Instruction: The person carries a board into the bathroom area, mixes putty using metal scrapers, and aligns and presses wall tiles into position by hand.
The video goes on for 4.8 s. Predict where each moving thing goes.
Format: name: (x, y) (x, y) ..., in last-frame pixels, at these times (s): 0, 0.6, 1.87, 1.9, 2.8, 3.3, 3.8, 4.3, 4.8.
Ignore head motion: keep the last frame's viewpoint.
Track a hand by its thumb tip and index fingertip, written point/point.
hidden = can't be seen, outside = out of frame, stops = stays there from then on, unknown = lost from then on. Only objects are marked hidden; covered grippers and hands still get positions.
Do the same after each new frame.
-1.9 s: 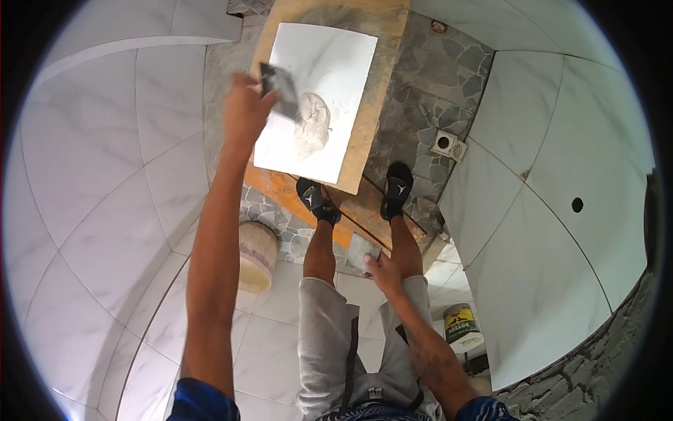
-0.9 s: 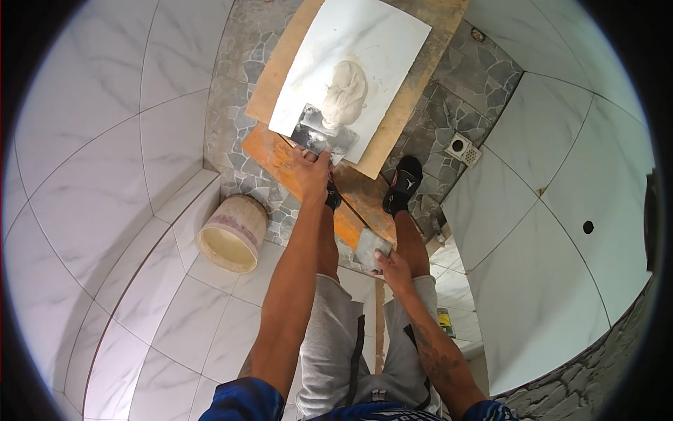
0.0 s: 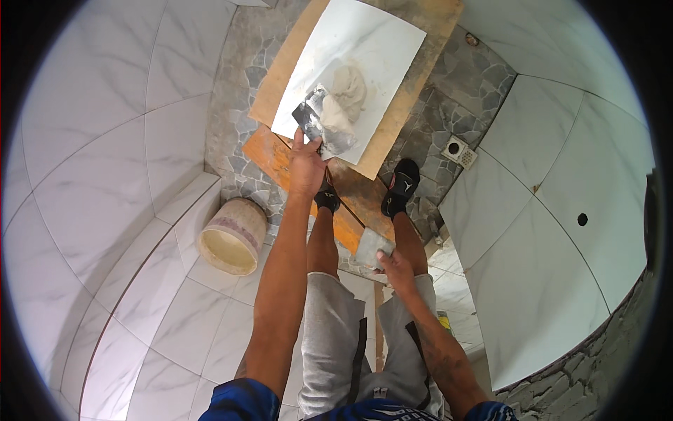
large shiny metal scraper: (324, 124) (246, 172) hidden hidden hidden hidden hidden hidden hidden
small gray scraper with red grip: (374, 249) (379, 194) outside outside hidden hidden hidden hidden hidden
right hand: (381, 254)/(377, 250) outside/(458, 412) unknown

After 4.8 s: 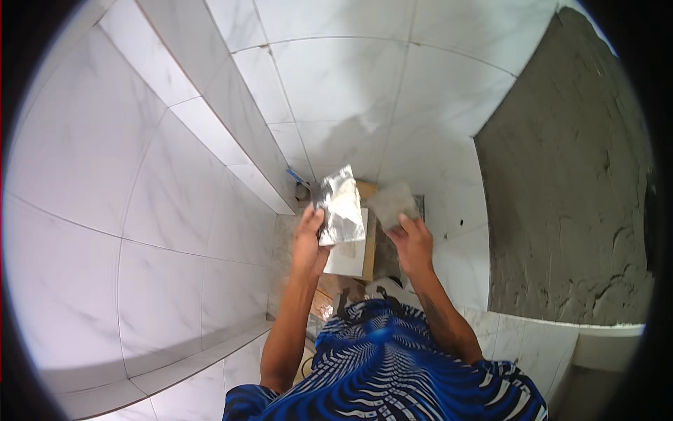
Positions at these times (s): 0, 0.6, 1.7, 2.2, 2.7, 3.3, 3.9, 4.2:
large shiny metal scraper: (340, 207) (319, 230) (327, 246) (311, 250) (320, 270) (331, 269) stops
small gray scraper with red grip: (393, 205) (365, 211) (342, 250) (343, 252) (357, 237) stops
left hand: (319, 211)/(326, 200) (305, 222)/(306, 216) (312, 235)/(311, 233) (302, 238)/(300, 237) (312, 259)/(311, 257) (328, 269)/(327, 268) (333, 251)/(336, 254) (346, 226)/(348, 229)
right hand: (401, 215)/(401, 213) (355, 205)/(353, 198) (333, 233)/(326, 231) (338, 233)/(329, 232) (343, 225)/(344, 221) (376, 197)/(377, 198) (514, 69)/(511, 68) (514, 62)/(510, 61)

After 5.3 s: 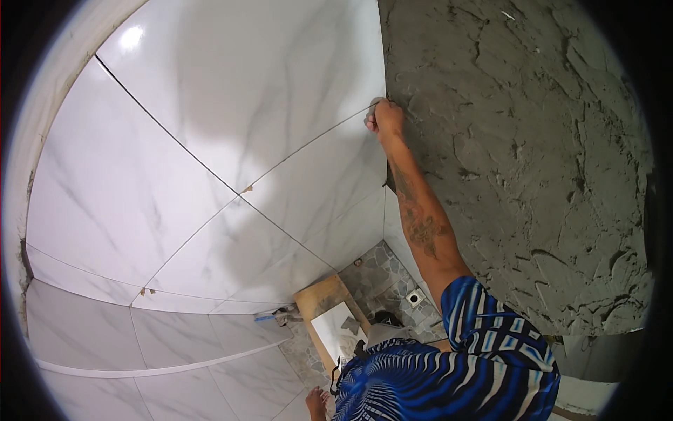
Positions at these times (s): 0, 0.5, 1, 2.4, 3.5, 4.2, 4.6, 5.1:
left hand: (317, 389)/(318, 386) (325, 391)/(325, 389) (328, 394)/(328, 391) (331, 405)/(332, 402) (320, 409)/(320, 405) (233, 382)/(241, 383) (125, 316)/(135, 318) (129, 326)/(136, 326)
right hand: (380, 98)/(374, 105) (382, 96)/(378, 106) (378, 104)/(372, 111) (368, 116)/(363, 122) (232, 212)/(230, 218) (311, 233)/(314, 227) (340, 295)/(344, 293) (184, 318)/(177, 314)

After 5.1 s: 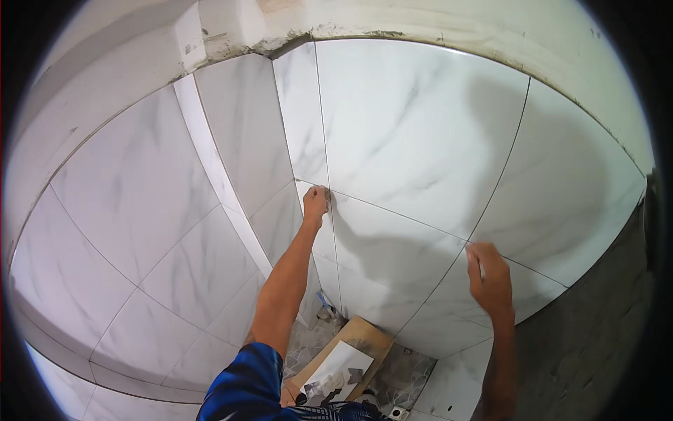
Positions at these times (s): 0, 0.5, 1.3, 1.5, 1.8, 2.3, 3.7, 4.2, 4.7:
left hand: (321, 185)/(325, 192) (316, 173)/(320, 180) (321, 178)/(322, 185) (323, 182)/(325, 187) (317, 179)/(321, 184) (310, 188)/(316, 190) (319, 191)/(317, 192) (308, 202)/(311, 205) (285, 168)/(293, 174)
right hand: (472, 257)/(472, 251) (397, 79)/(389, 61) (405, 83)/(399, 63) (406, 89)/(400, 70) (398, 86)/(392, 66) (393, 89)/(386, 71) stops

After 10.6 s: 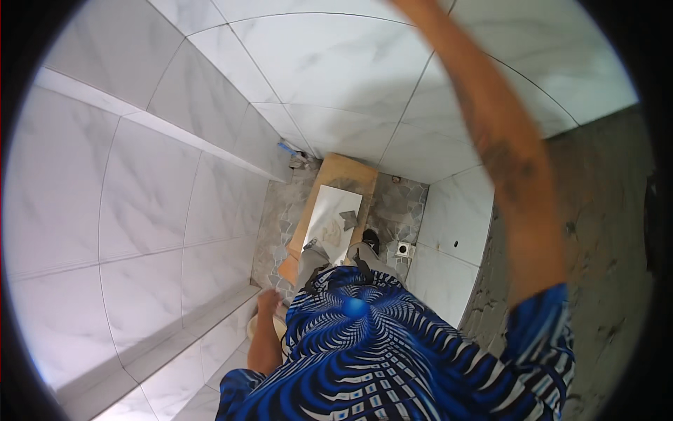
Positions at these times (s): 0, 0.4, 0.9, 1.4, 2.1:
left hand: (279, 298)/(277, 300) (248, 282)/(252, 281) (301, 263)/(303, 262) (397, 354)/(395, 351) (417, 367)/(415, 366)
right hand: outside (376, 324)/(379, 322) (367, 383)/(365, 381) (379, 409)/(376, 407) outside

